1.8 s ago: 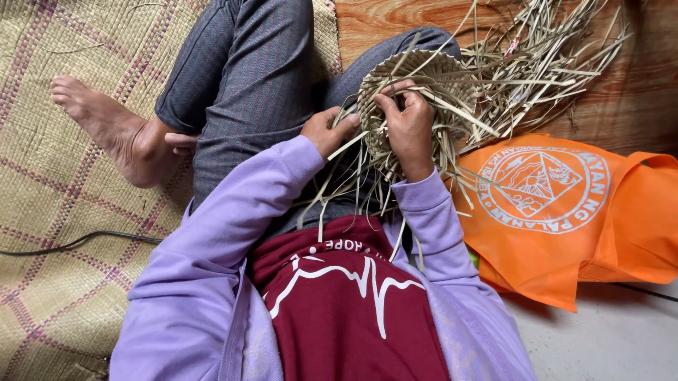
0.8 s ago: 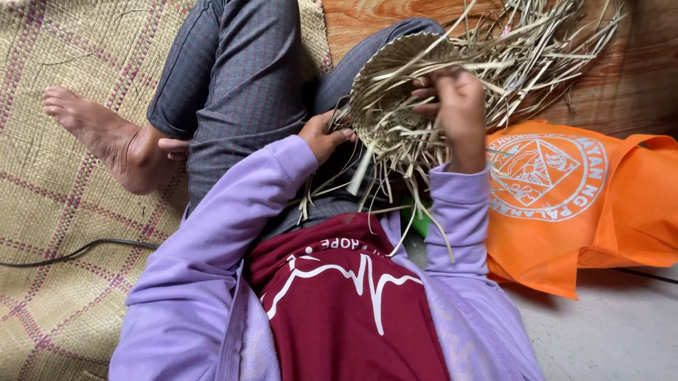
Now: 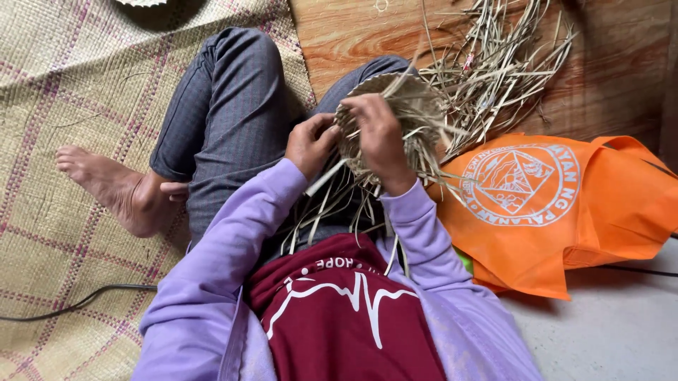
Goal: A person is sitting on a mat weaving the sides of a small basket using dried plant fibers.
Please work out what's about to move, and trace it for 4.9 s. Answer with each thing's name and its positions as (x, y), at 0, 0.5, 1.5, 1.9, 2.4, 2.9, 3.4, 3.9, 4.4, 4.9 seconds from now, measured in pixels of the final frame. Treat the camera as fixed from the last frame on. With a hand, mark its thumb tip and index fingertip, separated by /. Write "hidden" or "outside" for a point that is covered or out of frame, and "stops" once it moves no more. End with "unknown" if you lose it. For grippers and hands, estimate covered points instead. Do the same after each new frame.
small unfinished woven basket with loose fiber ends: (392, 127) (360, 140) (367, 134) (373, 139) (371, 145) (369, 144) (371, 145) (373, 145) stops
left hand: (341, 131)/(342, 121) (331, 131)/(328, 138) (334, 132)/(331, 129) (346, 147)/(341, 127) (337, 144)/(334, 130) (334, 139)/(333, 126) (336, 135)/(336, 128) (332, 140)/(336, 129) (336, 144)/(340, 129) (304, 159)/(297, 159)
right hand: (355, 107)/(340, 101) (369, 111)/(360, 107) (349, 120)/(349, 112) (353, 142)/(351, 125) (350, 131)/(344, 127) (361, 129)/(357, 127) (357, 130)/(355, 128) (358, 131)/(356, 130) (353, 134)/(350, 132) (349, 134)/(348, 129)

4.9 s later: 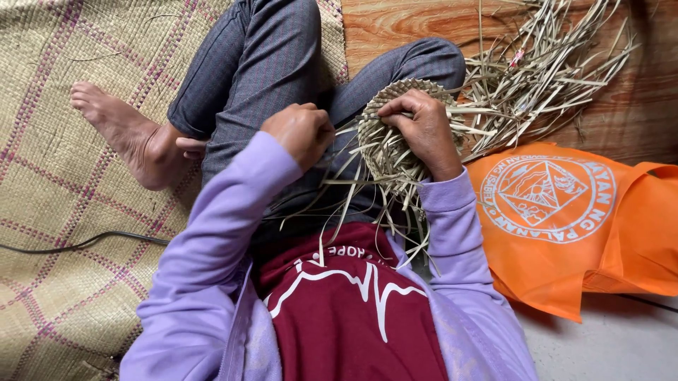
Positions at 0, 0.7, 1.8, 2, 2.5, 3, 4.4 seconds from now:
left hand: (329, 140)/(322, 138) (364, 117)/(366, 113) (354, 131)/(351, 125) (354, 127)/(354, 121) (356, 123)/(356, 116) (364, 128)/(355, 112) (363, 127)/(360, 124)
right hand: (380, 121)/(381, 115) (385, 121)/(383, 116) (377, 118)/(379, 116) (379, 119)/(380, 117) (379, 121)/(379, 118) (376, 123)/(378, 120) (397, 122)/(395, 121)

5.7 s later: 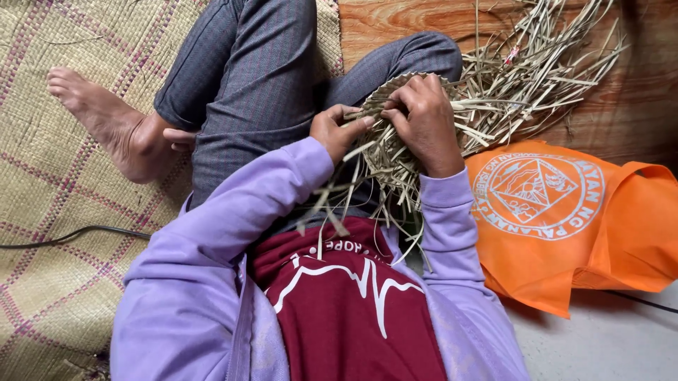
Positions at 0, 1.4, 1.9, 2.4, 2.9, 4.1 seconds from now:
left hand: (374, 124)/(362, 114) (302, 30)/(285, 2) (373, 110)/(362, 106) (373, 110)/(362, 106) (372, 110)/(362, 106) (359, 121)/(353, 122)
right hand: (384, 112)/(392, 106) (395, 110)/(404, 109) (391, 111)/(404, 109) (405, 111)/(415, 111) (411, 111)/(419, 112) (408, 119)/(418, 116)

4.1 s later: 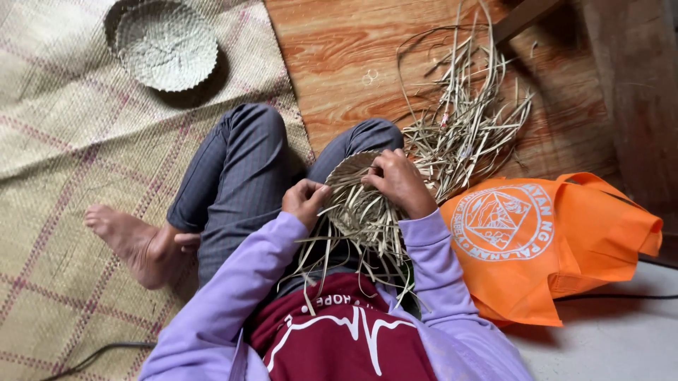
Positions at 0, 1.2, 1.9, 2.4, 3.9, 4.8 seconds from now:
left hand: (329, 190)/(325, 192) (332, 194)/(328, 182) (332, 193)/(330, 181) (333, 194)/(333, 182) (313, 162)/(310, 161) (327, 189)/(325, 183)
right hand: (367, 181)/(375, 177) (349, 179)/(347, 179) (343, 178)/(344, 179) stops

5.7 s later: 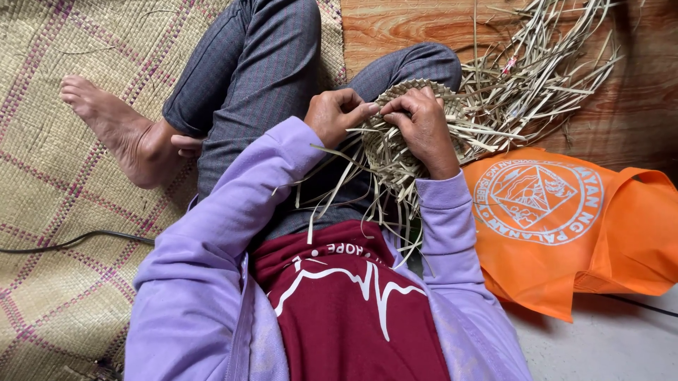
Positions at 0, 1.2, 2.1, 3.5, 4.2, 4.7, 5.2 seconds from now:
left hand: (374, 111)/(363, 112) (369, 123)/(368, 119) (366, 113)/(367, 112) (355, 120)/(361, 102) (357, 106)/(352, 109) (361, 97)/(355, 92) (382, 128)/(373, 115)
right hand: (382, 117)/(384, 113) (387, 117)/(383, 116) (469, 108)/(447, 103) (383, 116)/(395, 105) (383, 114)/(395, 107) (386, 112)/(401, 108) (389, 118)/(398, 112)

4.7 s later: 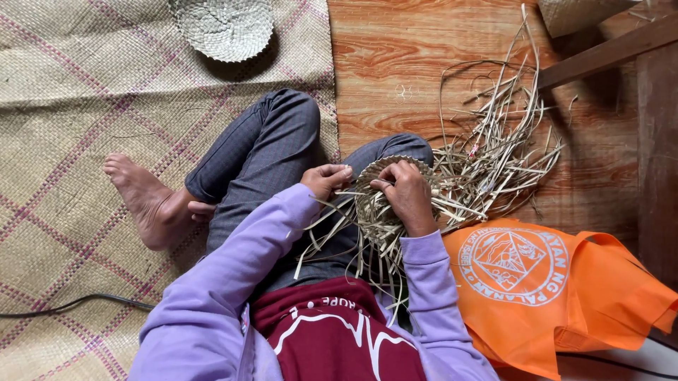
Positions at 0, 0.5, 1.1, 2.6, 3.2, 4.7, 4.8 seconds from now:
left hand: (352, 173)/(346, 169) (370, 199)/(361, 188) (360, 175)/(355, 168) (361, 177)/(353, 173) (361, 178)/(353, 174) (368, 189)/(360, 178) (362, 200)/(357, 186)
right hand: (373, 184)/(385, 181) (376, 190)/(382, 185) (373, 185)/(379, 185) (382, 188)/(389, 189) (398, 194)/(404, 195) (386, 177)/(390, 175) (373, 180)/(378, 175)

